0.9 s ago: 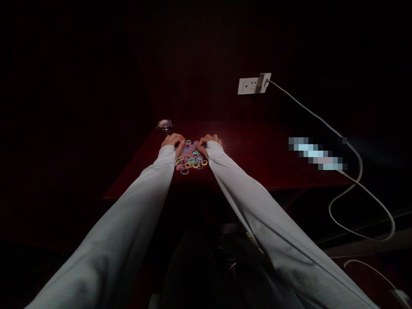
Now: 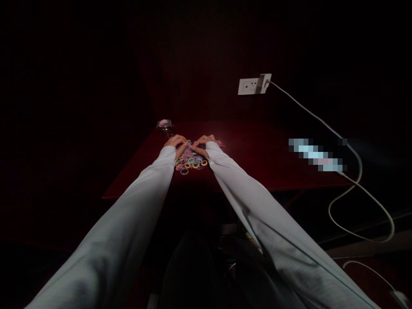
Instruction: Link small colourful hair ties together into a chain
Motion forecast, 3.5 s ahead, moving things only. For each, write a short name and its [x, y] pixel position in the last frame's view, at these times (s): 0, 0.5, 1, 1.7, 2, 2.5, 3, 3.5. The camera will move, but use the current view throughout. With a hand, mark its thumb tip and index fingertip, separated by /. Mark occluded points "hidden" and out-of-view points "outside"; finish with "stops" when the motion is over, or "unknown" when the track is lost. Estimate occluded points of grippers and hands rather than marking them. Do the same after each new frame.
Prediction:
small pink hair tie: [190, 143] [219, 136] [218, 139] [216, 143] [216, 143] [216, 143] [216, 143] hidden
right hand: [186, 149]/[189, 148] [220, 137]/[221, 139] [218, 138]/[220, 140] [221, 136]/[220, 138] [215, 145]/[215, 133] [218, 145]/[217, 135] [218, 143]/[217, 137] [206, 146]/[201, 144]

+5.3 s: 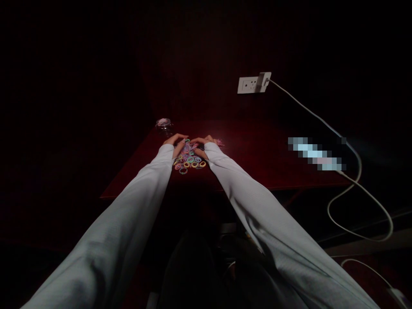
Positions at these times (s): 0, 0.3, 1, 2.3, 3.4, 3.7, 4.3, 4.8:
left hand: [185, 139]/[187, 139] [189, 145]/[189, 142] [171, 135]/[171, 142] [176, 132]/[180, 138] [184, 149]/[183, 148] [183, 146]/[185, 142] [184, 149]/[186, 146] [183, 143]/[185, 141]
right hand: [194, 150]/[188, 142] [201, 137]/[193, 136] [200, 140]/[197, 144] [201, 143]/[199, 146] [199, 143]/[196, 145] [200, 142]/[195, 140] [198, 149]/[195, 146] [199, 144]/[195, 142]

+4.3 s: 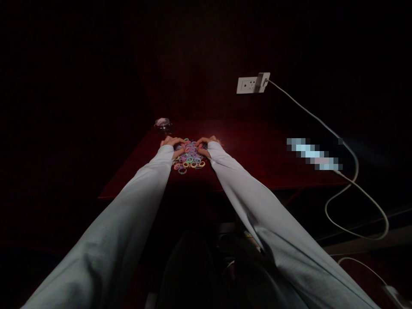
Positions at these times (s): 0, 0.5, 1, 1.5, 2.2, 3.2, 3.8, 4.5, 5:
left hand: [184, 149]/[186, 145] [182, 143]/[185, 141] [181, 145]/[184, 141] [181, 142]/[183, 142] [177, 143]/[183, 141] [181, 138]/[183, 142] [178, 144]/[182, 144] stops
right hand: [198, 149]/[194, 146] [198, 144]/[195, 142] [188, 159]/[186, 144] [191, 153]/[191, 147] [179, 164]/[177, 154] [194, 140]/[193, 140] [193, 145]/[190, 139] [186, 152]/[185, 150] [186, 153]/[185, 152]

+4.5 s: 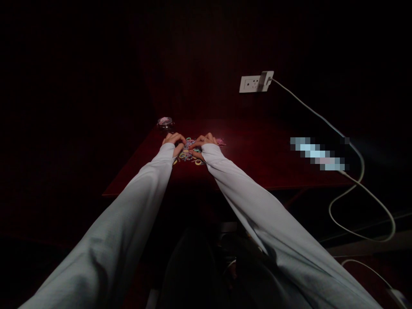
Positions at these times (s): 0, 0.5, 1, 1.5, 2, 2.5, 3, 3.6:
small pink hair tie: hidden [188, 148] [189, 143] [190, 142] stops
right hand: [188, 151]/[188, 149] [188, 152]/[188, 151] [188, 146]/[189, 145] [189, 141]/[191, 141] [191, 145]/[190, 140] [187, 141]/[190, 144] [187, 141]/[190, 145] [195, 139]/[194, 145]

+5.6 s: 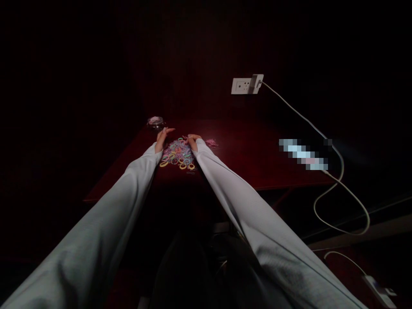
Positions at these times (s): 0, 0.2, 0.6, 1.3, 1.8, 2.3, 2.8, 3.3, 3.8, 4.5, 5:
left hand: [162, 125]/[174, 129] [169, 130]/[178, 134] [166, 127]/[177, 134] [167, 129]/[178, 137] [173, 134]/[178, 140] [173, 135]/[180, 142] [175, 136]/[180, 142] [181, 139]/[182, 143] [181, 140]/[179, 146] stops

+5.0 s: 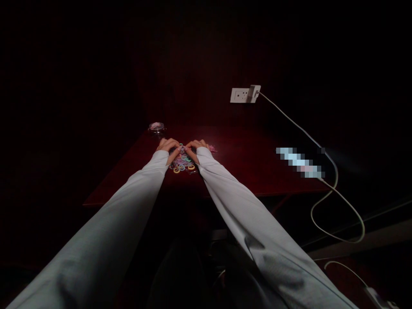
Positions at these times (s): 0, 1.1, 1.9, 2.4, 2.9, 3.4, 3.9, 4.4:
small pink hair tie: [183, 147] [184, 145] [185, 143] [185, 146] [215, 142] [212, 145] hidden hidden
left hand: [180, 147]/[179, 151] [177, 144]/[176, 148] [171, 142]/[170, 145] [178, 147]/[177, 150] [176, 145]/[175, 150] [175, 144]/[175, 150] stops
right hand: [183, 147]/[184, 151] [187, 142]/[189, 148] [196, 139]/[197, 145] [188, 142]/[189, 148] [218, 138]/[218, 144] [212, 140]/[215, 146] [205, 135]/[205, 152] [182, 148]/[189, 162]

